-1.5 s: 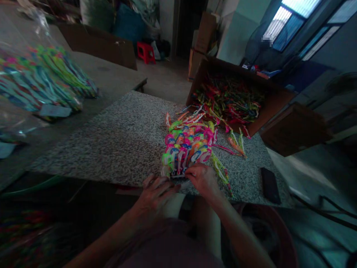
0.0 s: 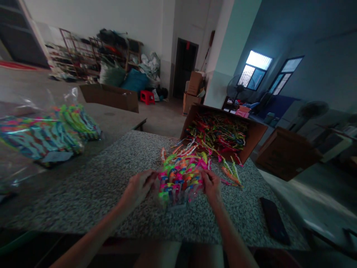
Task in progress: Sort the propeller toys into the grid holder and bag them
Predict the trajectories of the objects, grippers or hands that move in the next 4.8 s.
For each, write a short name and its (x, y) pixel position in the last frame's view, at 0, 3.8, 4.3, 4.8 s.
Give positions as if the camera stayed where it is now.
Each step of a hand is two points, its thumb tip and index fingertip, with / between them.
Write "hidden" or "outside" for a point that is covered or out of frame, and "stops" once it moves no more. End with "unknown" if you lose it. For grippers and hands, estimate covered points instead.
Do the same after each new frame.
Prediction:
black grid holder: hidden (209, 213) (196, 206) (196, 207)
left hand: (156, 178)/(158, 179) (196, 196)/(193, 192) (187, 217)/(193, 211) unknown
right hand: (203, 171)/(199, 175) (211, 227)/(212, 211) (226, 216)/(229, 211) (230, 203)/(232, 200)

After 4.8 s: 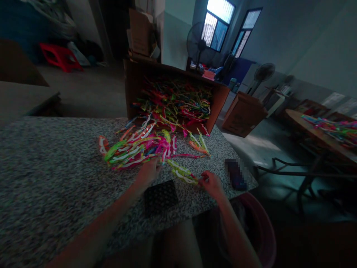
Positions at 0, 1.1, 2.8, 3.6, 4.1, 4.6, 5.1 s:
black grid holder: (161, 197) (162, 199) (159, 200) (158, 201) (158, 199) (158, 201) (149, 207)
yellow propeller toy: (183, 174) (167, 160) (166, 165) (166, 165) (166, 165) (166, 165) hidden
yellow propeller toy: hidden (189, 188) (189, 188) (189, 188) (189, 188) (191, 174) (158, 175)
pink and white propeller toy: (190, 156) (190, 156) (181, 161) (173, 163) (173, 162) (170, 166) (170, 166)
green propeller toy: hidden hidden (111, 195) (140, 173) (151, 172) stops
right hand: (198, 179)/(199, 175) (163, 182)/(165, 181) (172, 181)/(174, 179) (169, 185)/(170, 181) (167, 186)/(168, 181) (205, 185)/(204, 187) (158, 194)/(158, 193)

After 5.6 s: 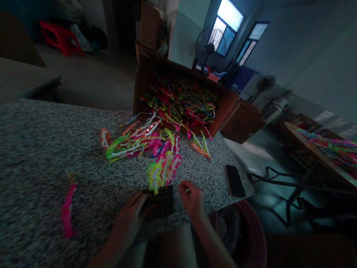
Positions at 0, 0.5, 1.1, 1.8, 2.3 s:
black grid holder: (160, 202) (158, 201) (153, 207) (157, 201) (157, 201)
orange propeller toy: (200, 150) (202, 152) (180, 184) (167, 174) (167, 174)
yellow propeller toy: hidden (200, 148) (200, 148) (196, 145) (188, 165)
left hand: (152, 202)/(152, 197) (154, 204)/(151, 200) (154, 206)/(152, 203) (89, 195)/(100, 185) unknown
right hand: (183, 181)/(182, 179) (205, 169)/(206, 168) (165, 196)/(168, 190) (196, 159)/(195, 156) (195, 160)/(194, 161)

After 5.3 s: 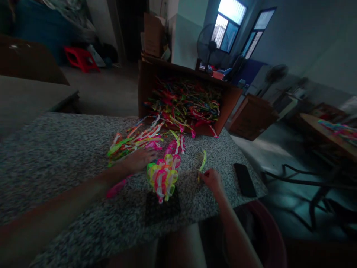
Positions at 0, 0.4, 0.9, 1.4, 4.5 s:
pink and white propeller toy: (117, 188) (117, 188) (117, 188) (117, 188) (96, 191)
yellow propeller toy: (202, 164) (204, 165) (184, 184) (171, 188) hidden
blue and white propeller toy: hidden (84, 152) (158, 208) (156, 202) (160, 198)
left hand: (152, 160)/(159, 159) (102, 175)/(106, 174) (161, 211)/(162, 210) (149, 213)/(148, 201) (98, 220)/(96, 216)
right hand: (203, 175)/(206, 176) (199, 178)/(202, 180) (172, 207)/(174, 205) (178, 205)/(176, 198) (193, 135)/(193, 135)

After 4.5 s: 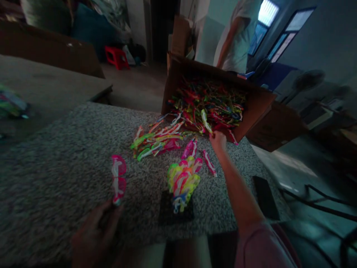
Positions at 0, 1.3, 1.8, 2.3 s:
pink and white propeller toy: (118, 179) (158, 196) (164, 196) (192, 225)
yellow propeller toy: (206, 121) (196, 199) (193, 201) (186, 201)
left hand: (117, 209)/(116, 204) (165, 221)/(165, 221) (166, 221)/(168, 218) (164, 264)/(178, 248)
right hand: (212, 137)/(211, 137) (180, 218)/(181, 218) (182, 218)/(185, 219) (177, 260)/(182, 248)

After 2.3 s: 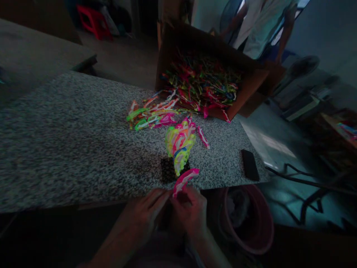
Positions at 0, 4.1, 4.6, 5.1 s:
pink and white propeller toy: (185, 180) (181, 169) stops
bunch of colorful propeller toys: (152, 113) (152, 113) (150, 113) (150, 125)
left hand: (163, 206)/(174, 196) (131, 169)/(132, 165) (159, 112)/(155, 101) (155, 136)/(157, 122)

